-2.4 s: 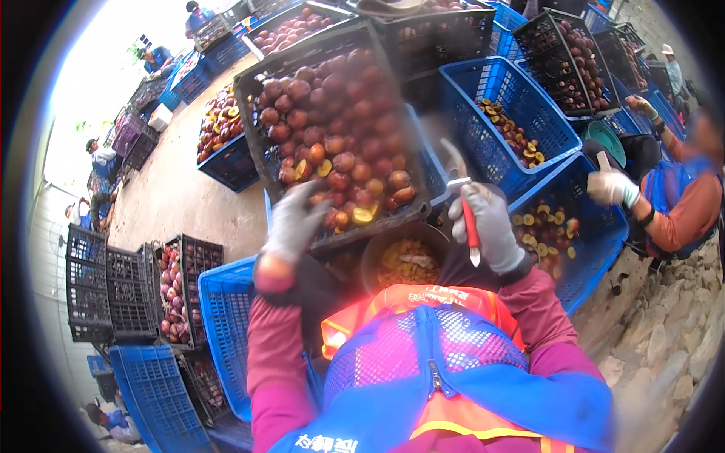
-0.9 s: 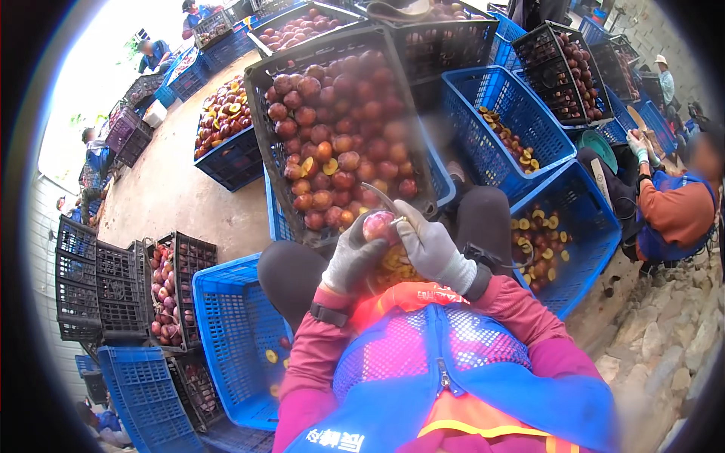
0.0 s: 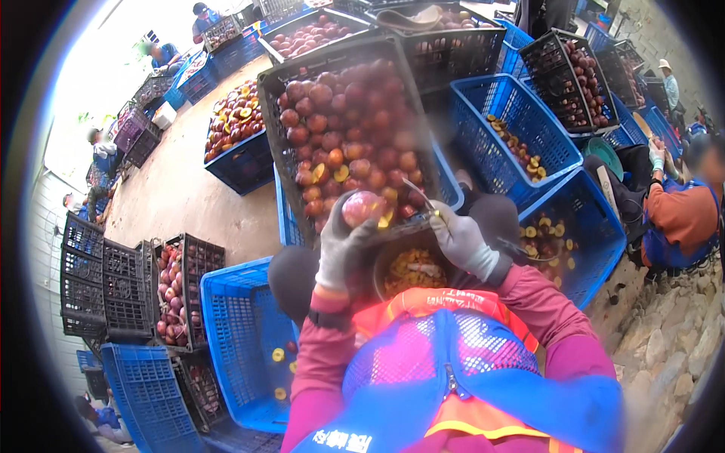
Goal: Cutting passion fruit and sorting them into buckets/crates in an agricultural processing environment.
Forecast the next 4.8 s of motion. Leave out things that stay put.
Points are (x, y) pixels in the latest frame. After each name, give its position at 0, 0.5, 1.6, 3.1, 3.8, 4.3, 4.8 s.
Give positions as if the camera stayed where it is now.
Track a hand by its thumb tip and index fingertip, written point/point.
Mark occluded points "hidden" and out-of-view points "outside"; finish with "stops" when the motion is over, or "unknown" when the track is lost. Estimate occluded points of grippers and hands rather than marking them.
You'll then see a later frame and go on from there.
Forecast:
red-handled curved knife: (432, 208) (404, 233) hidden (423, 175) (495, 208) (499, 222) (483, 222)
red-purple fruit with yellow flesh: (362, 210) (383, 220) (347, 219) (327, 248) (419, 202) (417, 203) (414, 206)
left hand: (375, 221)/(364, 193) (383, 230)/(378, 204) (346, 217)/(368, 214) (336, 250)/(339, 249) (418, 201)/(410, 197) (415, 209)/(404, 206) (258, 286)/(233, 273)
right hand: (430, 228)/(429, 210) (406, 248)/(407, 234) (429, 253)/(432, 226) (412, 175)/(411, 193) (496, 195)/(480, 203) (495, 212)/(482, 218) (482, 211)/(469, 217)

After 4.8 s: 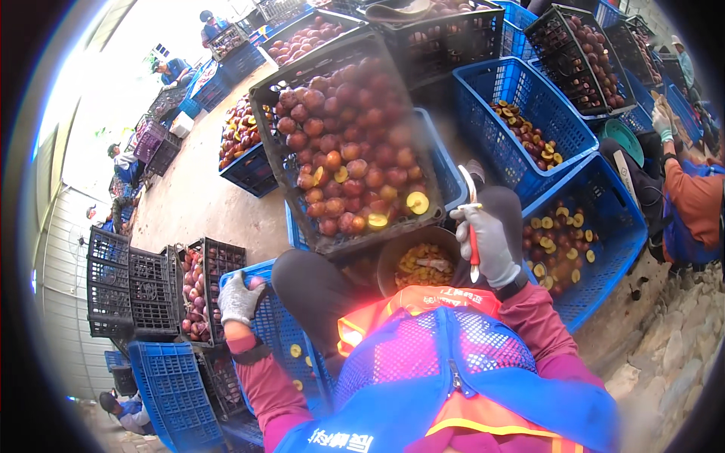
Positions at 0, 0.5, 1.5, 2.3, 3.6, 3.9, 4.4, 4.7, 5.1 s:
red-handled curved knife: (472, 221) (457, 221) (378, 218) (382, 225) (386, 219) (393, 224) (380, 227) (372, 245) (379, 248)
red-purple fruit with yellow flesh: hidden hidden (363, 241) (378, 244) (376, 242) (383, 242) (332, 228) (344, 230) (361, 237)
left hand: (262, 281)/(240, 270) (373, 183)/(351, 171) (383, 258)/(364, 220) (393, 249)/(378, 227) (372, 254)/(382, 227) (391, 256)/(388, 226) (325, 238)/(332, 208) (327, 238)/(348, 220) (371, 242)/(361, 223)
right hand: (471, 209)/(459, 215) (458, 228)/(450, 239) (381, 230)/(374, 215) (384, 237)/(393, 234) (389, 232)/(391, 222) (399, 239)/(405, 227) (383, 246)/(383, 226) (375, 260)/(376, 247) (381, 259)/(394, 250)

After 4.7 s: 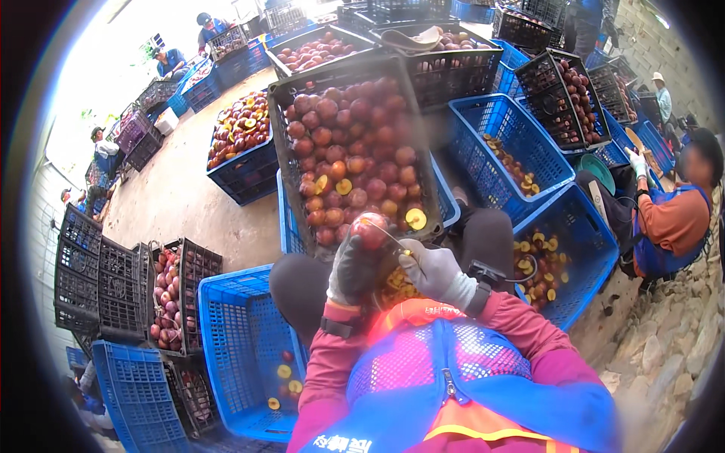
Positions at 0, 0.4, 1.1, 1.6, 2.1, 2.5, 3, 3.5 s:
red-handled curved knife: (400, 246) (401, 251) (408, 257) (415, 257) (435, 228) (404, 250) (413, 239) (398, 258)
red-purple fruit with yellow flesh: (369, 231) (386, 238) (394, 240) (396, 235) (423, 242) (405, 255) (401, 243) (395, 258)
left hand: (353, 237)/(372, 222) (397, 243)/(385, 225) (369, 230)/(398, 238) (377, 235)/(408, 231) (412, 237)/(417, 233) (398, 245)/(417, 250) (394, 242)/(411, 249) (402, 271)/(401, 263)
right hand: (402, 260)/(403, 248) (404, 261)/(414, 254) (417, 270)/(422, 251) (428, 267)/(430, 236) (416, 241)/(414, 234) (405, 259)/(421, 246) (392, 254)/(405, 244) (382, 259)/(399, 250)

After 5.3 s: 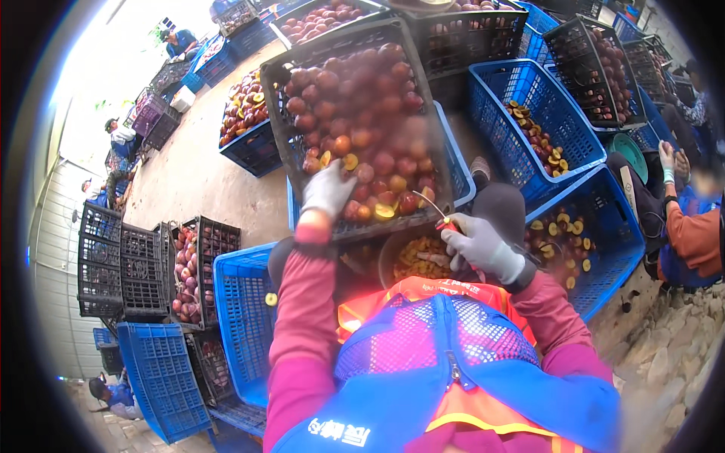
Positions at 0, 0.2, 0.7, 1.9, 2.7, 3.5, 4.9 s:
red-handled curved knife: (449, 224) (452, 222) (412, 195) (397, 215) (429, 175) hidden (430, 188)
red-purple fruit with yellow flesh: hidden hidden (364, 198) (393, 231) (359, 191) (387, 208) (351, 204)
left hand: (343, 190)/(328, 174) (368, 177)/(357, 158) (352, 200)/(369, 184) (402, 228)/(394, 223) (350, 197)/(358, 179) (390, 218)/(390, 202) (339, 201)/(360, 192)
right hand: (445, 232)/(442, 233) (455, 229)/(448, 223) (414, 188)/(399, 184) (400, 230)/(409, 218) (434, 213)/(431, 196) (405, 229)/(412, 226) (416, 204)/(428, 174)

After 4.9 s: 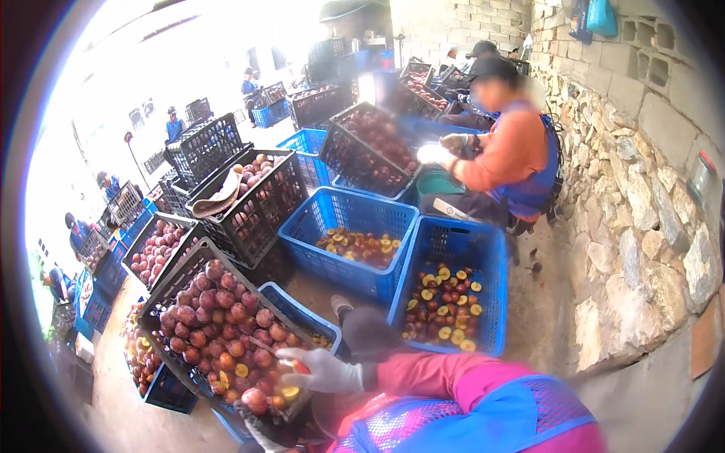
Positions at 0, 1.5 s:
red-handled curved knife: (290, 362) (309, 401)
red-purple fruit with yellow flesh: (255, 400) (290, 425)
left hand: (246, 402)/(255, 389) (287, 425)/(296, 417)
right hand: (288, 378)/(284, 354) (288, 381)/(288, 399)

